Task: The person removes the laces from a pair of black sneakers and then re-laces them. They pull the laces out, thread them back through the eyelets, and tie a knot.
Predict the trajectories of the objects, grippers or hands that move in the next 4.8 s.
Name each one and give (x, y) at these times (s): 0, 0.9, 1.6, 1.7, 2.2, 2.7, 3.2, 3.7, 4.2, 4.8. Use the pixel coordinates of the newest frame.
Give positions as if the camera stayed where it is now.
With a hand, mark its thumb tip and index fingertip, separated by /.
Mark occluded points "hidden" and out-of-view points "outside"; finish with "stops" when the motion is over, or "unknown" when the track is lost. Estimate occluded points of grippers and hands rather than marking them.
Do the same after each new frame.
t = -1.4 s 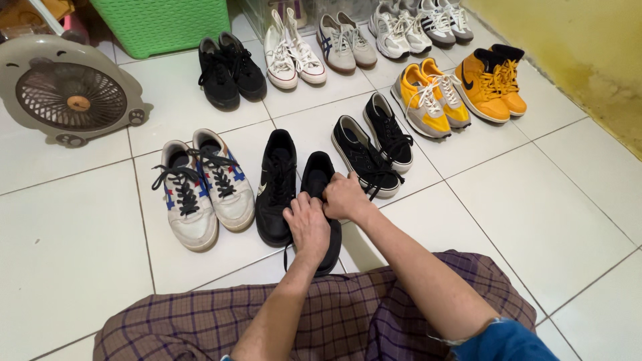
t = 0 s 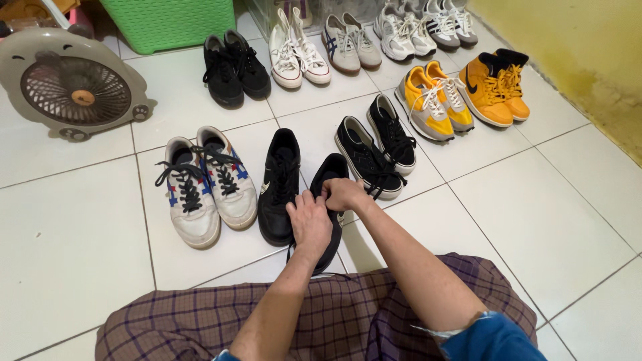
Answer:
black leather sneaker: (327, 212) (329, 214) (325, 207) (343, 219) stops
black shoelace: (326, 204) (328, 203) (335, 187) (342, 190) (346, 193) (343, 202) (351, 206) (358, 227) (364, 219) (410, 216)
left hand: (320, 210)/(320, 201) (324, 215)/(324, 201) (322, 213)/(313, 206) (316, 203)/(309, 202) (317, 200)/(312, 199) (270, 190)/(272, 196) (266, 179)/(260, 179) (296, 131)/(310, 122) (329, 118)/(339, 115) (414, 181)/(427, 179)
right hand: (328, 202)/(326, 198) (333, 204)/(331, 199) (391, 131)/(393, 123) (422, 124)/(428, 113) (446, 149)/(442, 139) (463, 188)/(465, 189) (478, 187)/(478, 173) (539, 138)/(519, 117) (506, 145)/(505, 102) (404, 162)/(398, 153)

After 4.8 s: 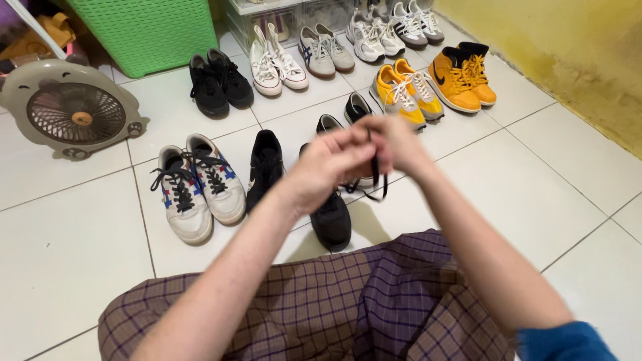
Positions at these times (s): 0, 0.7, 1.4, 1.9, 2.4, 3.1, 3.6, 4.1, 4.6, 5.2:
black leather sneaker: (328, 208) (322, 197) (321, 195) (320, 194) (320, 196) (320, 193) (321, 190) (320, 189) (325, 200) (325, 200)
black shoelace: (367, 186) (316, 193) (317, 190) (313, 192) (302, 183) (322, 185) (325, 181) (326, 182) (335, 181) (333, 169)
left hand: (359, 150)/(371, 147) (311, 195)/(307, 191) (313, 186)/(309, 183) (289, 183)/(281, 185) (145, 175)/(161, 184) (315, 185)/(317, 186) (323, 183)/(323, 181) (307, 204)/(301, 174) (290, 179)/(287, 181) (355, 131)/(361, 115)
right hand: (362, 141)/(356, 134) (320, 185)/(320, 182) (317, 185)/(318, 181) (323, 175)/(320, 171) (333, 177)/(324, 169) (341, 187)/(327, 180) (335, 188)/(327, 176) (366, 160)/(372, 151) (511, 80)/(521, 76) (381, 62)/(390, 52)

